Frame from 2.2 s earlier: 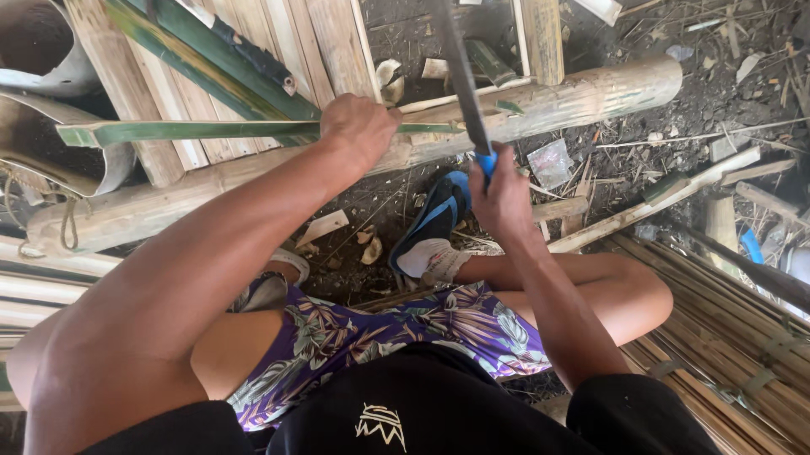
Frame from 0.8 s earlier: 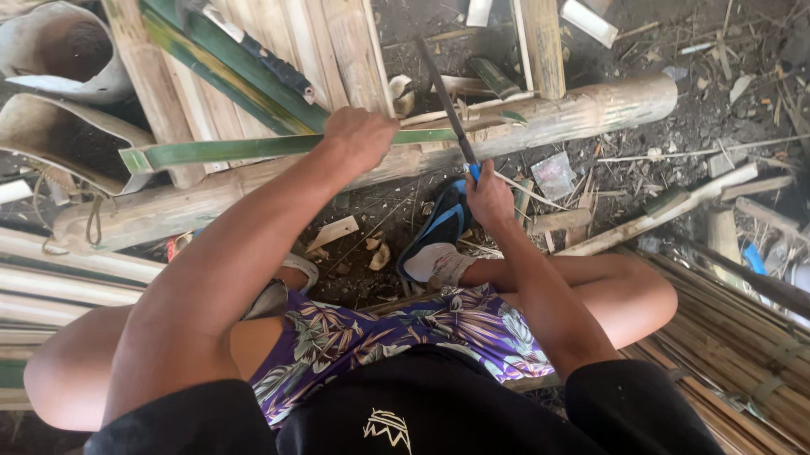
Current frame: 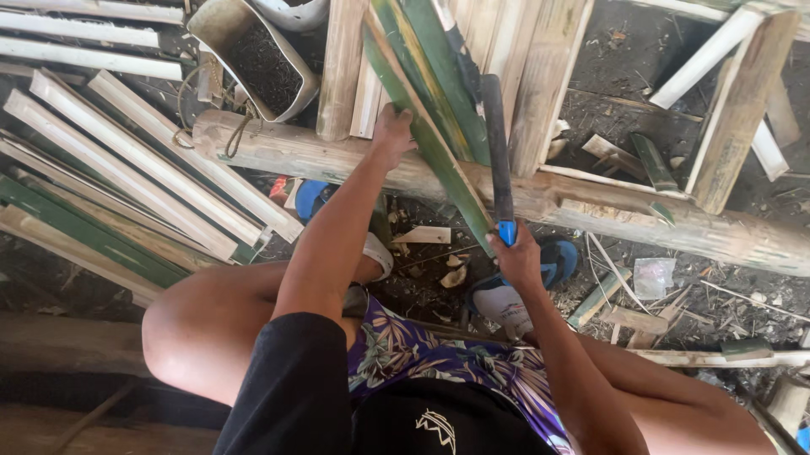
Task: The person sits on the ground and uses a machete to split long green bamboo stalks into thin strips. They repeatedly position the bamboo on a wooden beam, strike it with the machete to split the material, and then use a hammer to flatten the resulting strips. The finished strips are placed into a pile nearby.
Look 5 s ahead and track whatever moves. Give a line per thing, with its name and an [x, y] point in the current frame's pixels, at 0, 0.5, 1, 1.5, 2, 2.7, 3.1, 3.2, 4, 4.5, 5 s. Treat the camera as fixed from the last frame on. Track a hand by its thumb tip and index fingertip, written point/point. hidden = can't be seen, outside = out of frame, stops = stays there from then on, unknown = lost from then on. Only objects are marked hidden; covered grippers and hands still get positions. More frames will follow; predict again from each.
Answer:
machete with blue handle: [499, 164] [500, 161] [498, 165] [498, 168] [499, 168] [517, 178] [516, 188] [515, 187] [505, 181] [707, 217] [661, 229]
green bamboo strip: [428, 139] [429, 132] [428, 138] [425, 141] [427, 142] [427, 145] [426, 149] [424, 149] [427, 147] [494, 170] [620, 250]
left hand: [409, 109]/[407, 106] [399, 119]/[436, 104] [407, 131]/[431, 104] [405, 130]/[428, 108] [404, 132]/[428, 107] [403, 134]/[428, 111] [403, 137]/[428, 113] [403, 138]/[428, 113] [401, 135]/[427, 111] [467, 181]/[483, 150] [586, 286]/[573, 264]
right hand: [490, 235]/[502, 226] [484, 230]/[494, 224] [482, 235]/[493, 228] [481, 237]/[491, 232] [486, 237]/[497, 233] [546, 208]/[552, 199] [546, 206]/[555, 200] [546, 205]/[555, 200] [542, 202]/[552, 196] [682, 285]/[714, 273] [625, 296]/[648, 287]

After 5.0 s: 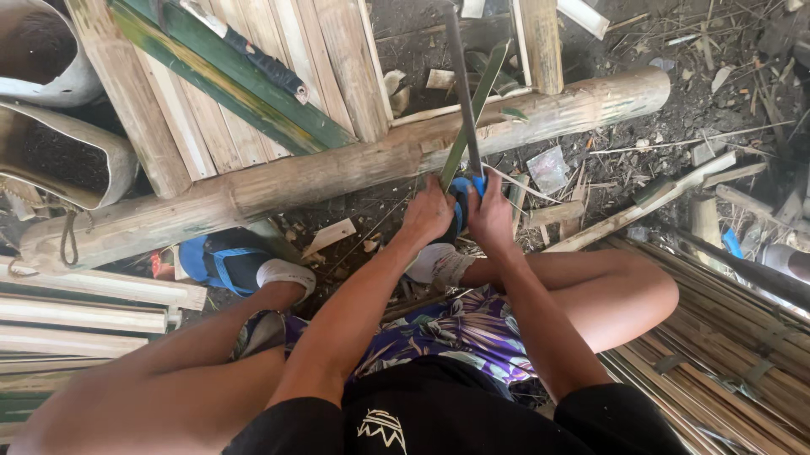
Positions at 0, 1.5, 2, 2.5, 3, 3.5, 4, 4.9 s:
machete with blue handle: [467, 114] [454, 119] [458, 130] [496, 101] [492, 103] [502, 106] [487, 104] [484, 111]
green bamboo strip: [458, 149] [460, 145] [448, 161] [432, 162] [432, 162] [434, 166] [434, 170] [433, 173]
left hand: [447, 195]/[433, 182] [440, 201]/[430, 186] [433, 201]/[429, 185] [421, 176]/[420, 174] [423, 182]/[421, 179] stops
right hand: [472, 186]/[486, 168] [473, 177]/[489, 170] [469, 175]/[485, 164] [486, 185]/[501, 172] [484, 186]/[504, 172] [483, 184]/[502, 170] [476, 178]/[490, 166] [474, 176]/[491, 169]

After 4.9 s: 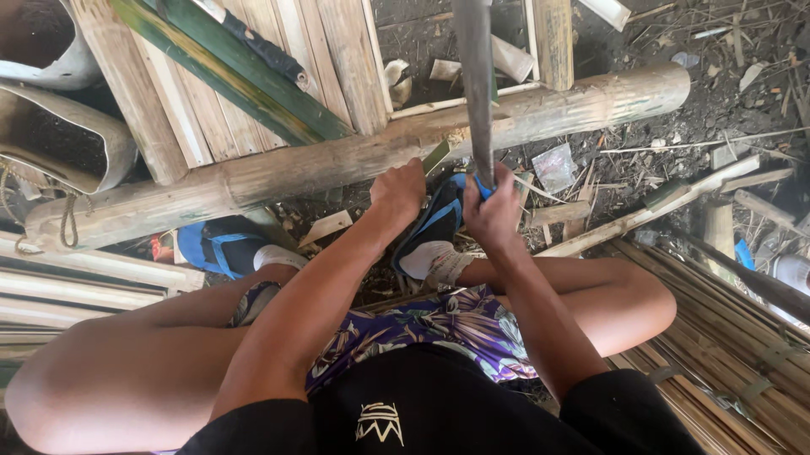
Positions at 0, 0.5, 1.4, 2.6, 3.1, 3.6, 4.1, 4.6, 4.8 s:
machete with blue handle: [478, 101] [443, 127] [396, 82] stops
green bamboo strip: [424, 164] [417, 171] [146, 87] [129, 99] stops
claw hammer: [240, 30] [240, 30] [240, 30] [240, 30] [286, 112] [335, 152] [307, 155] [266, 139] [270, 153]
left hand: [413, 177]/[413, 173] [405, 171]/[406, 156] [205, 127]/[237, 109] [62, 98]/[55, 98] [109, 159]/[114, 156] [108, 109]/[110, 102] [251, 144]/[246, 137] stops
right hand: [465, 170]/[483, 162] [452, 170]/[471, 162] [282, 150]/[275, 125] [253, 62]/[244, 19] [294, 145]/[306, 136] [342, 187]/[346, 177] [318, 190]/[313, 149] [292, 179]/[262, 135] [294, 180]/[265, 137]

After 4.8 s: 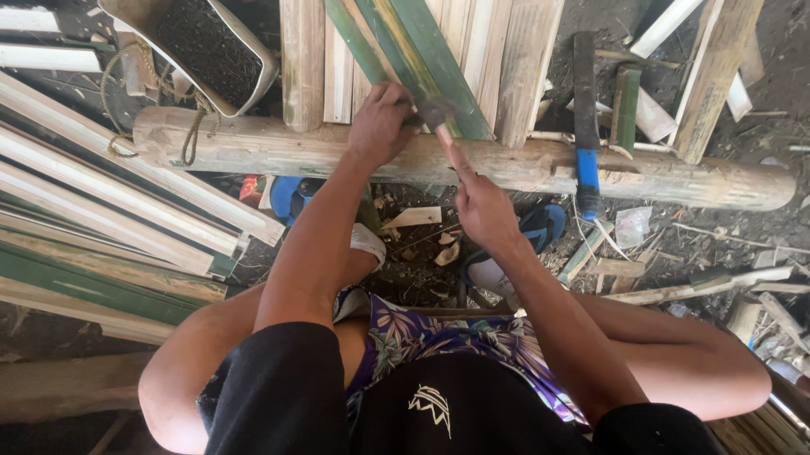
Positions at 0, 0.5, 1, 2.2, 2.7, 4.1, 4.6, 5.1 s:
claw hammer: [452, 152] [469, 137] [451, 147] [451, 145] [459, 168] [395, 20] outside outside
left hand: [416, 129]/[411, 120] [413, 131]/[411, 125] [393, 117]/[405, 103] [375, 99]/[381, 85] [253, 70]/[256, 75] outside outside [362, 1]/outside
right hand: [464, 186]/[464, 138] [474, 178]/[477, 128] [463, 182]/[463, 143] [468, 184]/[463, 139] [466, 202]/[470, 163] [407, 75]/[411, 20] [392, 34]/outside [383, 44]/outside

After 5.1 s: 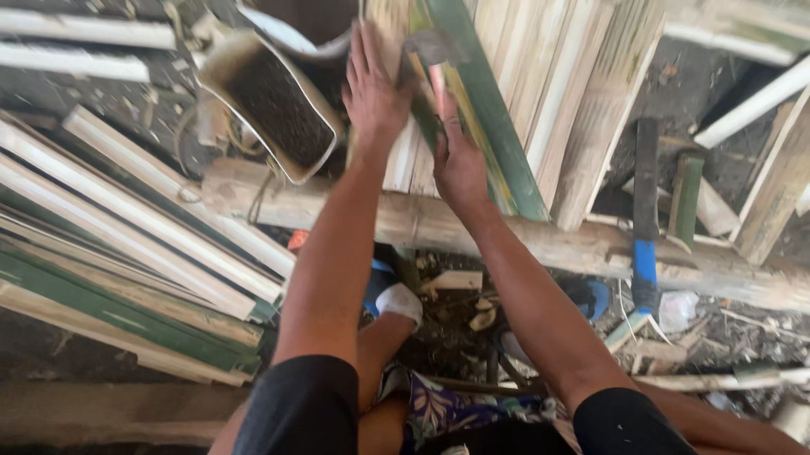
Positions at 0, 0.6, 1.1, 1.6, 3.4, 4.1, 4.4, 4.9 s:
machete with blue handle: [645, 215] [645, 215] [645, 215] [645, 215] [645, 215] [645, 215] [644, 234] [775, 317]
claw hammer: [440, 95] [473, 95] [473, 60] [507, 110] stops
green bamboo strip: hidden hidden hidden hidden [417, 178] [460, 197] [692, 213] [534, 212]
left hand: [423, 82]/[363, 13] [424, 87]/[362, 18] [406, 89]/[357, 25] [219, 242]/[223, 238] [334, 13]/[312, 2] [465, 165]/[447, 150] [678, 237]/[688, 213] [629, 279]/[636, 268]
right hand: [445, 134]/[462, 87] [462, 127]/[478, 77] [472, 118]/[483, 65] [442, 225]/[437, 205] [475, 294]/[469, 278] [551, 301]/[555, 283] [630, 286]/[665, 262] [734, 374]/[727, 376]

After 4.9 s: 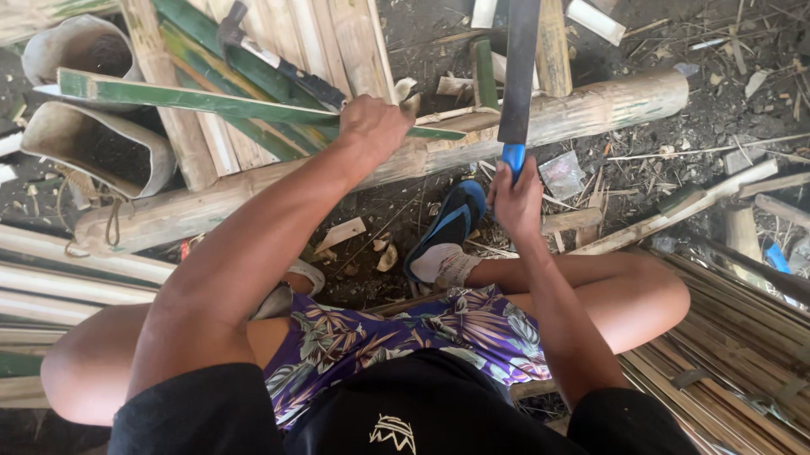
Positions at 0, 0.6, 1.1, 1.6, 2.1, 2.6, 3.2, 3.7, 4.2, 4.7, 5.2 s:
machete with blue handle: [516, 101] [504, 112] [518, 95] [493, 92] [496, 96] [469, 105] [492, 99] [487, 104] [453, 130] [335, 154] [326, 155]
green bamboo strip: [259, 110] [279, 106] [276, 120] [284, 135] [289, 145] [286, 145] [289, 147] [290, 145] [333, 122] [285, 165] [281, 160]
left hand: [385, 130]/[396, 122] [406, 138]/[417, 129] [409, 139]/[418, 134] [408, 142]/[416, 136] [407, 145]/[415, 139] [408, 145]/[416, 140] [410, 147]/[413, 141] [415, 145]/[414, 143] [345, 86]/[344, 82] [242, 139]/[244, 139] [228, 137]/[226, 111]
right hand: [501, 160]/[507, 167] [497, 172]/[512, 157] [505, 174]/[519, 162] [493, 165]/[507, 150] [495, 165]/[510, 151] [484, 171]/[500, 153] [485, 170]/[501, 156] [484, 170]/[501, 158] [460, 174]/[471, 166] [363, 207]/[370, 196] [352, 211]/[359, 203]

